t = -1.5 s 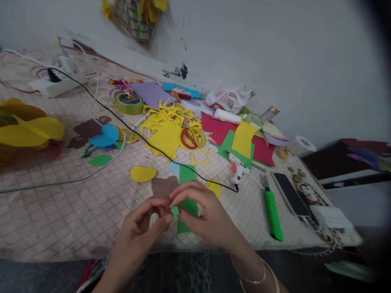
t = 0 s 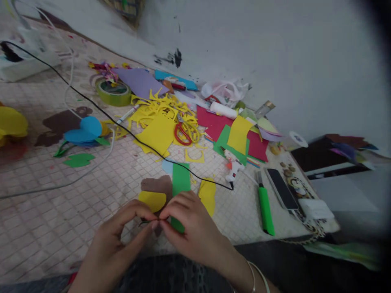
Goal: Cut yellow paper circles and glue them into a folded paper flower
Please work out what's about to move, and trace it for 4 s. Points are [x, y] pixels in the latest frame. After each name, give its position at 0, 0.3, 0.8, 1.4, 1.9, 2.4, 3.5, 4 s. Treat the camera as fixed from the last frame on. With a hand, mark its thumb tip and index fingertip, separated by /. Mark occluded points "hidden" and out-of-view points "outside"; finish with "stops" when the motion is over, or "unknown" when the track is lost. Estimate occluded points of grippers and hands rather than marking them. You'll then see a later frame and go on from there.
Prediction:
small green paper strip: [148, 221] [142, 216] [128, 207] [137, 202] [134, 196] stops
white hot glue gun: [233, 166] [233, 166] [252, 164] [195, 176] [185, 196] [183, 195] [181, 194] [179, 196]
left hand: [158, 223]/[157, 221] [148, 220]/[144, 215] [137, 209]/[135, 207] [129, 207]/[136, 209] [129, 201]/[139, 202] stops
right hand: [160, 223]/[158, 226] [232, 166]/[235, 177] [247, 166]/[247, 167] [191, 190]/[192, 188] [180, 199]/[176, 197] [179, 195]/[180, 198] [181, 195]/[182, 197] [181, 196]/[184, 198]

